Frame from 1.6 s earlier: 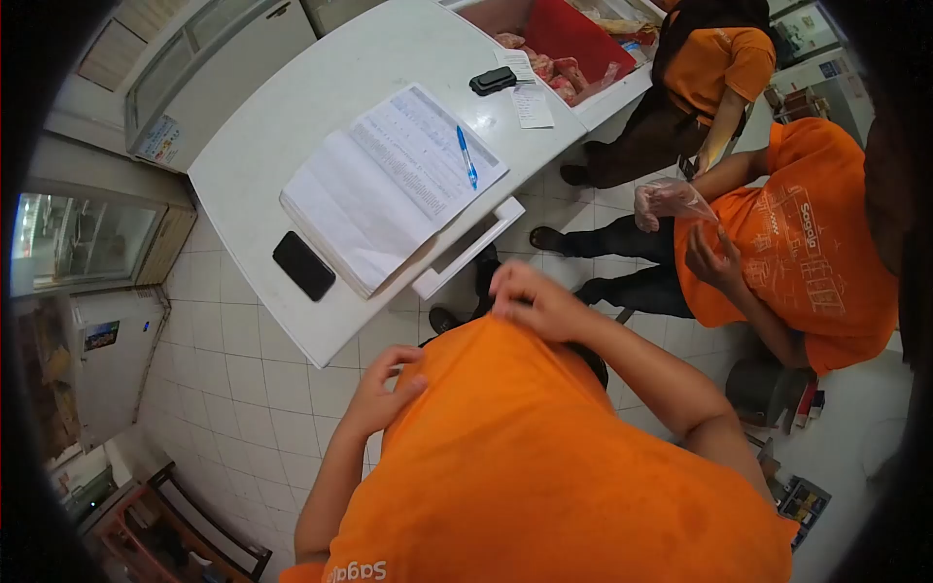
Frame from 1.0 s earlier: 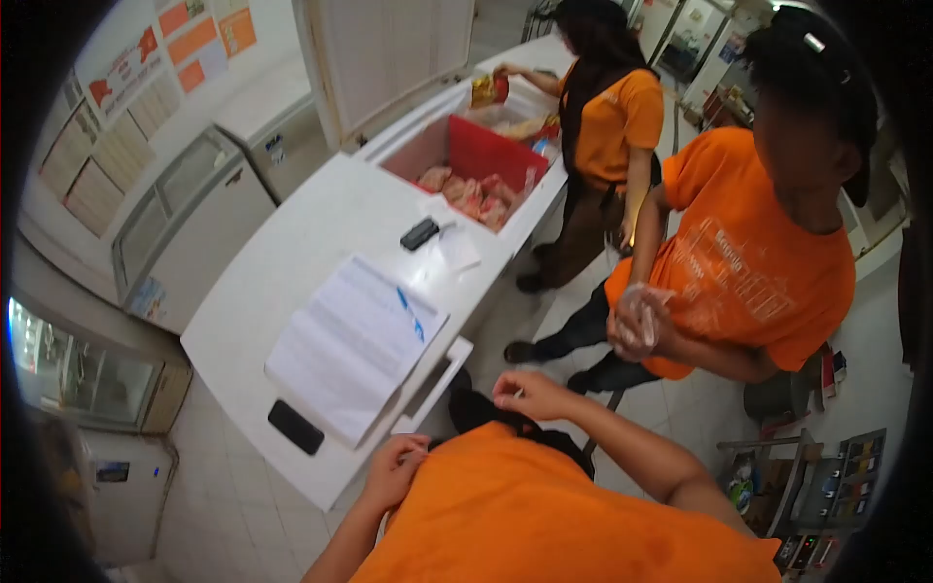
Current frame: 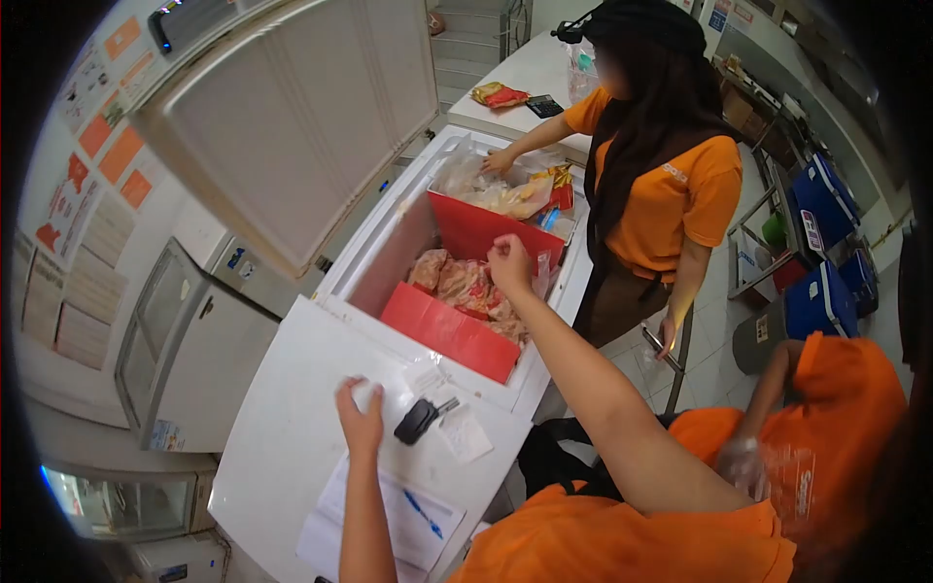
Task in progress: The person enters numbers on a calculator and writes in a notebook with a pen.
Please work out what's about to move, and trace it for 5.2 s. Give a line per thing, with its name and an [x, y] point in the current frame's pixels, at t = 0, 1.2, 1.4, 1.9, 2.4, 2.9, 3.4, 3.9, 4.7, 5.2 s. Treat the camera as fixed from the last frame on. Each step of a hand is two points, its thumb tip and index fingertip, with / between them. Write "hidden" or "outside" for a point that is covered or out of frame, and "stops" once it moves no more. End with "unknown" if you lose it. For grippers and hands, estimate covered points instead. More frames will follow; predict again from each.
black desktop calculator: [544, 106] [544, 106] [544, 105] [535, 110] [403, 319] [420, 548] [437, 578] [437, 580] [428, 576] [416, 571]
left hand: [378, 390]/[360, 380] [357, 335]/[322, 343] [357, 337]/[321, 343] [359, 334]/[322, 336] [406, 376]/[378, 352] outside/[385, 551] outside outside outside/[410, 581] outside/[396, 571]
right hand: [491, 249]/[497, 242] [528, 114]/[561, 99] [531, 112]/[561, 98] [526, 116]/[546, 126] [412, 353]/[420, 260] [440, 563]/[415, 522] outside/[420, 571] outside/[428, 572] outside/[431, 558] outside/[419, 558]

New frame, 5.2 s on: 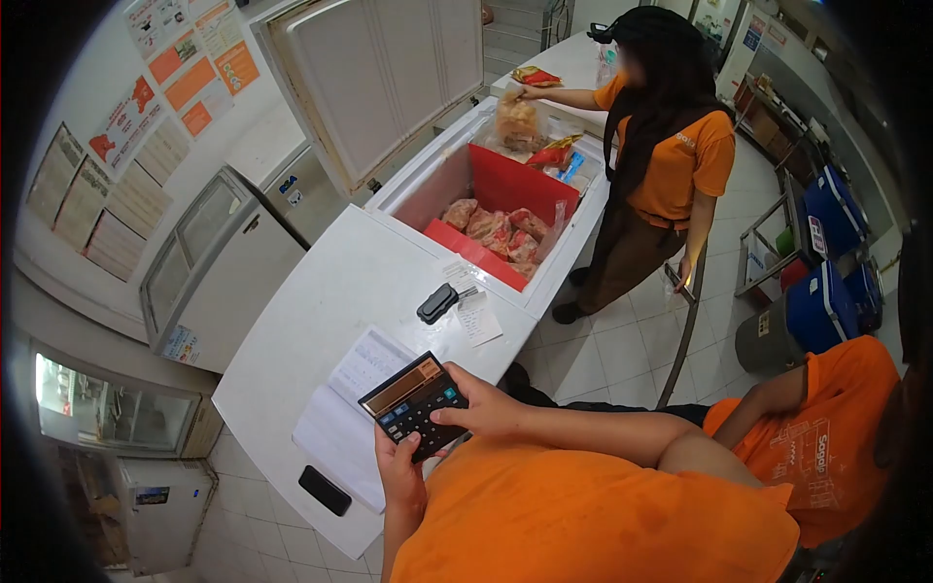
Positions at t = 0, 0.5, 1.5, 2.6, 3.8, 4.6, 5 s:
black desktop calculator: [418, 407] [414, 407] [415, 404] [422, 412] [414, 438] [416, 429] [419, 426]
left hand: [412, 430]/[400, 402] [412, 432]/[398, 403] [412, 432]/[397, 400] [418, 440]/[403, 407] [410, 461]/[386, 423] [414, 466]/[374, 416] [421, 466]/[370, 413]
right hand: [432, 416]/[426, 381] [431, 417]/[423, 380] [430, 417]/[423, 381] [433, 423]/[428, 383] [436, 428]/[419, 409] [440, 427]/[423, 392] [430, 441]/[429, 394]

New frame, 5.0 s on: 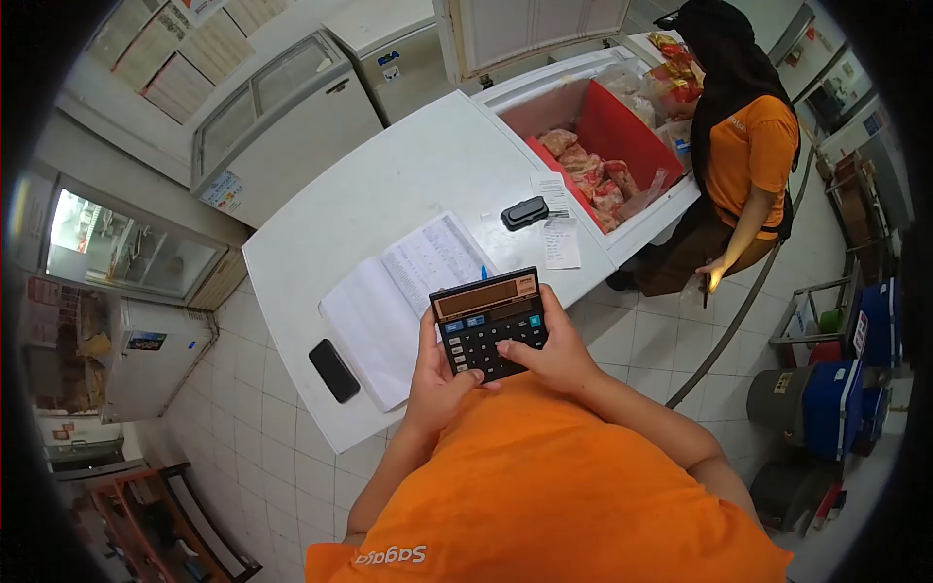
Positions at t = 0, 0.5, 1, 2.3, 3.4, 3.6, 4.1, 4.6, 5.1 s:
black desktop calculator: [491, 326] [488, 328] [488, 330] [494, 333] [389, 209] [366, 202] [374, 210] [394, 196] [394, 196]
left hand: [477, 373]/[439, 296] [477, 379]/[444, 296] [485, 365]/[442, 300] [476, 365]/[442, 311] [367, 204]/[363, 210] [348, 197]/[348, 208] [365, 201]/[360, 224] [471, 225]/[451, 212] [470, 341]/[443, 351]
right hand: [500, 347]/[514, 295] [512, 338]/[512, 291] [508, 341]/[509, 294] [534, 359]/[512, 286] [690, 296]/[707, 275] [787, 260]/[803, 256] [827, 196]/[843, 187] [837, 218]/[841, 231] [834, 218]/[838, 211]

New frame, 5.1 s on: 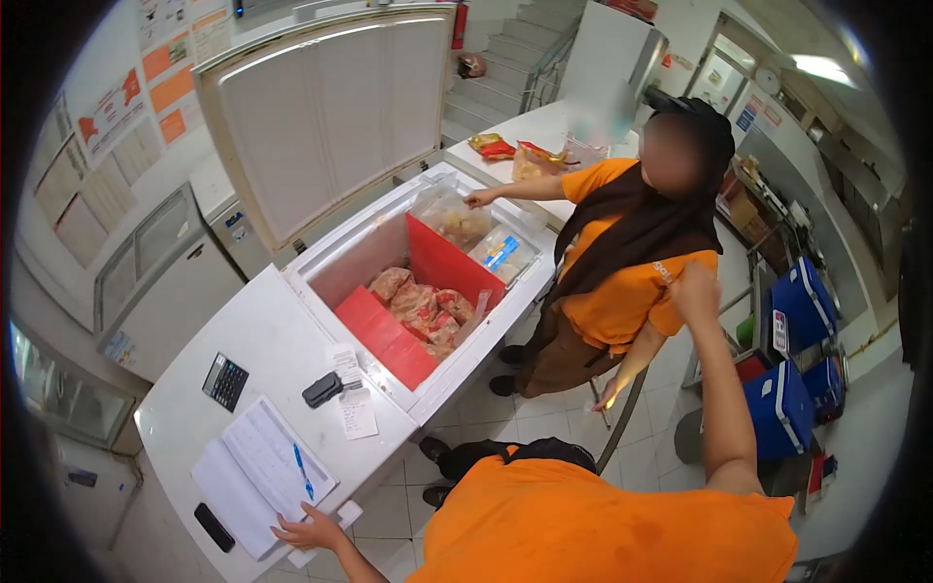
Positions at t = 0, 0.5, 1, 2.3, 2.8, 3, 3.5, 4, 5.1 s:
blue ballpoint pen: [303, 472] [303, 472] [303, 472] [303, 461] [313, 460] [304, 462] [332, 456] stops
left hand: [298, 507]/[276, 517] [287, 491]/[270, 510] [289, 492]/[271, 509] [274, 532]/[252, 535] [260, 539]/[247, 551] [251, 528]/[231, 533] [271, 539]/[257, 542] [267, 534]/[251, 536] [275, 530]/[264, 534]
right hand: [680, 283]/[685, 271] [422, 443]/[416, 430] [397, 436]/[396, 428] [303, 475]/[300, 469] [302, 478]/[308, 471] [287, 475]/[297, 469] [327, 474]/[322, 453] stops

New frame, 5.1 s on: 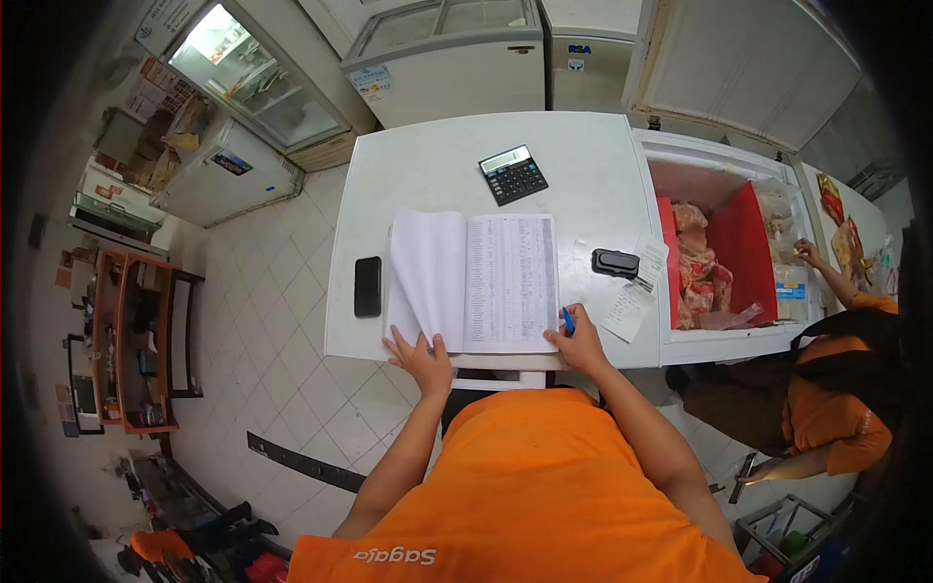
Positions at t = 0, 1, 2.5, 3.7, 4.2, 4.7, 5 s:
blue ballpoint pen: [569, 322] [569, 322] [570, 320] [563, 292] [574, 297] stops
left hand: [440, 338]/[420, 331] [437, 336]/[413, 324] [514, 355]/[519, 323] [493, 306]/[493, 294] [330, 312]/[322, 337] stops
right hand: [546, 333]/[563, 317] [549, 323]/[564, 317] [552, 323]/[567, 313] [560, 318]/[572, 278] [538, 178]/[541, 161] [529, 174]/[530, 161] [529, 175]/[533, 163]

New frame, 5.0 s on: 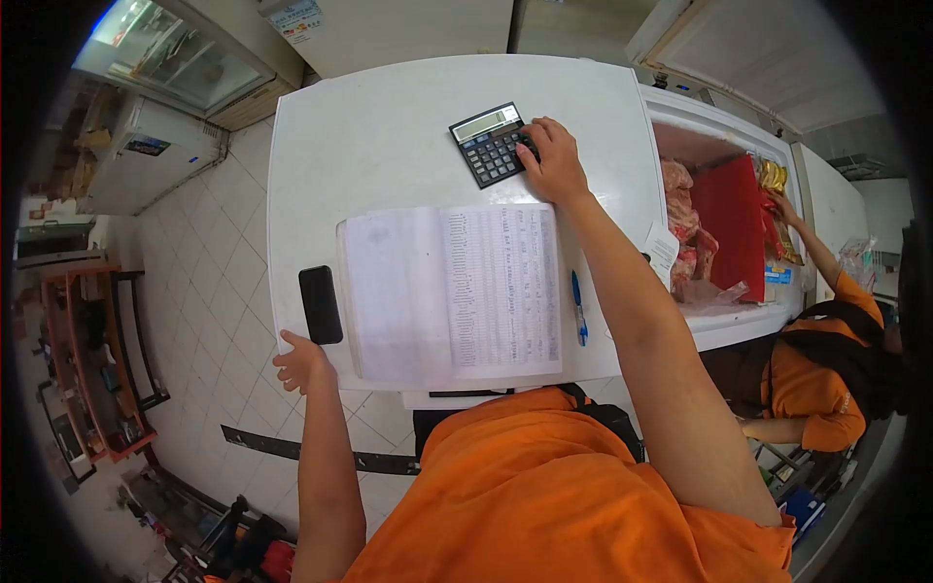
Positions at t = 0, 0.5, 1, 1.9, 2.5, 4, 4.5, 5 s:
blue ballpoint pen: [577, 308] [577, 308] [577, 308] [577, 308] [577, 308] [579, 310] [602, 347] [488, 291]
left hand: [283, 334]/[280, 364] [283, 334]/[279, 363] [283, 333]/[279, 363] [282, 334]/[279, 363] [281, 333]/[280, 362] [282, 336]/[281, 362] [292, 339]/[277, 359] [300, 347]/[279, 372]
right hand: [521, 147]/[526, 130] [520, 148]/[525, 131] [531, 149]/[539, 128] [491, 305]/[514, 251] [492, 308]/[512, 252] [579, 316]/[579, 294] [588, 337]/[583, 336] [475, 289]/[476, 275]

